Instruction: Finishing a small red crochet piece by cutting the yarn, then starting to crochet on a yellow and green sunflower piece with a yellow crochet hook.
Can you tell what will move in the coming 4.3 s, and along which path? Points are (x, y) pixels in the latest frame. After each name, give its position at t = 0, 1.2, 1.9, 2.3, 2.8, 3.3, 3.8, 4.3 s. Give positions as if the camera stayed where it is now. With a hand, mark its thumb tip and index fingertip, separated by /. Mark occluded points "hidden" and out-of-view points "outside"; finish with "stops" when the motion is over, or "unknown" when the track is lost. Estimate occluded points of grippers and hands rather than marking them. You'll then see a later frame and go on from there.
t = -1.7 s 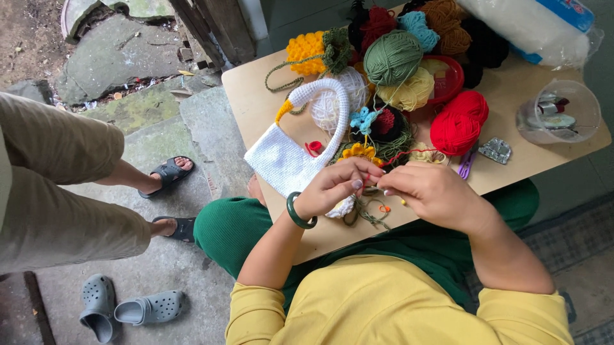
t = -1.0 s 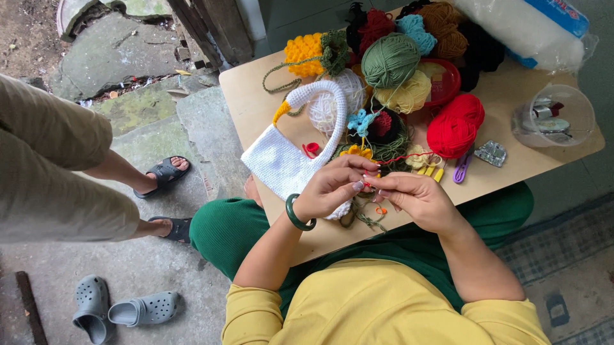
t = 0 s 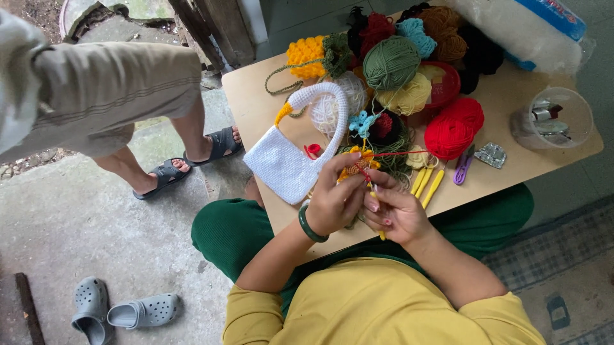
yellow-handled crochet hook: (377, 211) (379, 192) (379, 192) (379, 192) (382, 193) (386, 202) (380, 194) (381, 195)
left hand: (363, 184)/(363, 176) (357, 180)/(359, 190) (356, 183)/(360, 189) (356, 181)/(359, 190) (362, 185)/(364, 192) (365, 187)/(365, 195) (356, 183)/(357, 192) (353, 183)/(354, 194)
right hand: (377, 191)/(370, 170) (385, 193)/(374, 187) (385, 191)/(373, 187) (381, 192)/(371, 185) (383, 190)/(371, 176) (382, 190)/(372, 180) (380, 192)/(370, 178) (383, 196)/(369, 184)

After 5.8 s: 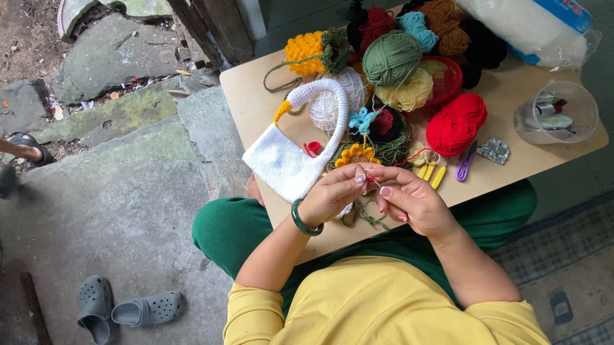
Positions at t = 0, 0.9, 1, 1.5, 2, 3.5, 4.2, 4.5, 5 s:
yellow-handled crochet hook: (383, 190) (384, 190) (384, 191) (380, 196) (376, 195) (382, 190) (380, 198) (386, 217) (386, 190)
left hand: (362, 182)/(361, 192) (361, 177)/(360, 190) (364, 180)/(363, 193) (363, 187)/(361, 200) (365, 192)/(360, 199) (358, 177)/(357, 188) (365, 195)/(361, 191) (371, 185)/(373, 181) (362, 180)/(366, 187)
right hand: (382, 191)/(369, 171) (385, 191)/(373, 176) (383, 191)/(371, 176) (381, 198)/(369, 185) (385, 202)/(369, 197) (383, 191)/(369, 172) (383, 197)/(369, 188) (382, 191)/(375, 175) (387, 191)/(380, 177)

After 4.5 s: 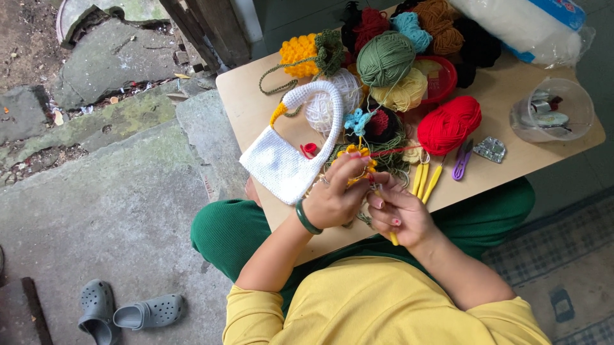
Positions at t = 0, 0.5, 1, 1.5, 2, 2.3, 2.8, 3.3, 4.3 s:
yellow-handled crochet hook: (386, 217) (384, 190) (381, 192) (383, 191) (383, 196) (391, 206) (393, 204) (392, 203) (379, 191)
left hand: (370, 185)/(371, 180) (360, 179)/(365, 187) (354, 174)/(355, 186) (356, 174)/(358, 187) stops
right hand: (381, 191)/(374, 174) (386, 190)/(378, 177) (381, 194)/(372, 185) (385, 192)/(374, 181) (387, 198)/(374, 189) (384, 194)/(367, 177) (389, 194)/(374, 179) (388, 191)/(373, 177) (388, 188)/(376, 164)

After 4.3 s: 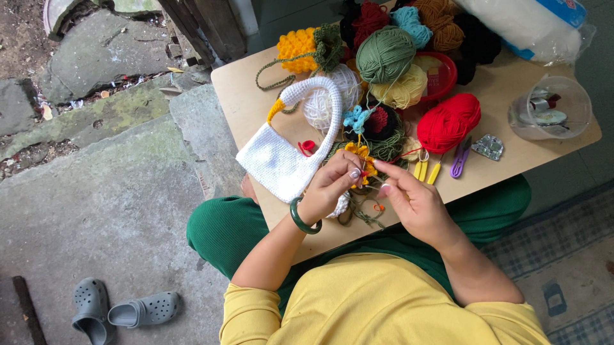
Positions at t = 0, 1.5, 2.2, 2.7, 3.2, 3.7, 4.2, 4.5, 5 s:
yellow-handled crochet hook: (378, 189) (395, 165) (383, 157) (365, 176) (365, 175) (374, 179) (388, 198) (389, 199) (390, 203)
small red crochet piece: (361, 177) (359, 169) (346, 157) (348, 159) (349, 159) (354, 160) (356, 163) (359, 166) (361, 174)
left hand: (358, 172)/(358, 185) (354, 162)/(360, 180) (339, 150)/(354, 142) (343, 153)/(354, 150) (345, 153)/(355, 151) (346, 154)/(358, 152) (347, 161)/(355, 170) (350, 164)/(355, 171) (361, 179)/(359, 181)
right hand: (387, 187)/(375, 162) (375, 159)/(374, 157) (382, 169)/(375, 147) (366, 177)/(354, 151) (366, 176)/(354, 154) (368, 171)/(358, 151) (372, 177)/(363, 157) (375, 179)/(366, 160) (376, 187)/(366, 171)

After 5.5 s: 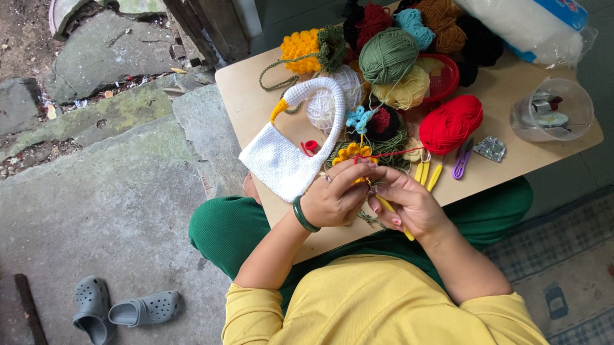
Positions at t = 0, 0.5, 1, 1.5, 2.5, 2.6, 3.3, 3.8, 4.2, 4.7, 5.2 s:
small red crochet piece: (368, 181) (366, 178) (365, 179) (365, 176) (363, 170) (364, 171) (364, 167) stops
left hand: (368, 192)/(368, 188) (357, 181)/(360, 193) (364, 186)/(363, 186) (356, 178)/(361, 186) (354, 169)/(357, 181) (356, 170)/(359, 182) (355, 167)/(362, 179) (352, 158)/(357, 170) (350, 158)/(355, 168) (353, 159)/(358, 165) (354, 160)/(360, 165)
right hand: (378, 189)/(365, 172) (381, 190)/(371, 177) (381, 190)/(367, 176) (386, 186)/(374, 171) (381, 187)/(372, 170) (382, 185)/(372, 167) (384, 182)/(373, 168) (381, 182)/(369, 166) (379, 185)/(368, 161) stops

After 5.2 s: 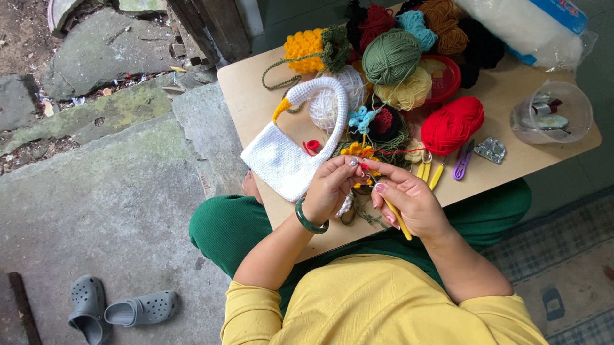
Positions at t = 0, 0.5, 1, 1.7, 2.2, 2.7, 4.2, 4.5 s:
yellow-handled crochet hook: (391, 209) (398, 203) (394, 210) (392, 208) (392, 207) (391, 206) (369, 183) (369, 185)

